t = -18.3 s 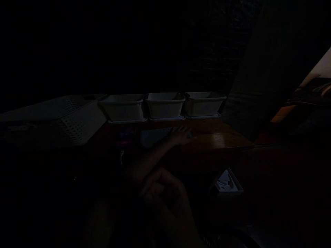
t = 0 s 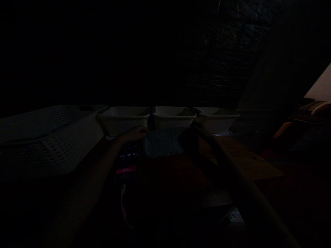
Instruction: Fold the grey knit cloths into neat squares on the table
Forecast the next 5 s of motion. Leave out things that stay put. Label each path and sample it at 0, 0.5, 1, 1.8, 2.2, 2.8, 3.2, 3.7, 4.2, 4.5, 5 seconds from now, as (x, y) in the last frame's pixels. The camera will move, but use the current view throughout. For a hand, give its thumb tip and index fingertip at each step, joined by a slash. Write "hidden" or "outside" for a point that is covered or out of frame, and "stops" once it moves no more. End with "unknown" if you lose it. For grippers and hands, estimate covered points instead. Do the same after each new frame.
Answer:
grey knit cloth: (170, 142) (174, 145) (168, 148) (159, 150) (158, 151) (155, 150) (157, 148) (158, 152) (165, 148) (168, 145) (168, 136)
left hand: (149, 135)/(150, 137) (166, 144)/(169, 134) (166, 143)/(168, 139) (164, 140)/(163, 140) (164, 141)/(162, 141) (159, 140)/(162, 134) (160, 139)/(162, 134) (161, 144)/(165, 139) (153, 141)/(152, 142) (149, 137)/(148, 138) (147, 129)/(146, 129)

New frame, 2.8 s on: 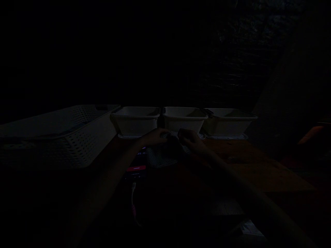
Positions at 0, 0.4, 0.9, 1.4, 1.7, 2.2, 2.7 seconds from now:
grey knit cloth: (164, 150) (166, 148) (167, 152) (174, 149) (177, 146) (178, 137) (178, 131)
left hand: (168, 140)/(172, 134) (169, 140)/(171, 134) (171, 144)/(174, 139) (162, 141)/(161, 142) (158, 137)/(157, 137) (157, 129)/(156, 128) (156, 123)/(155, 121)
right hand: (180, 138)/(180, 140) (185, 151)/(179, 153) (182, 140)/(176, 136) (188, 137)/(190, 134) (197, 137)/(200, 138) (204, 125)/(204, 124) (208, 121)/(206, 122)

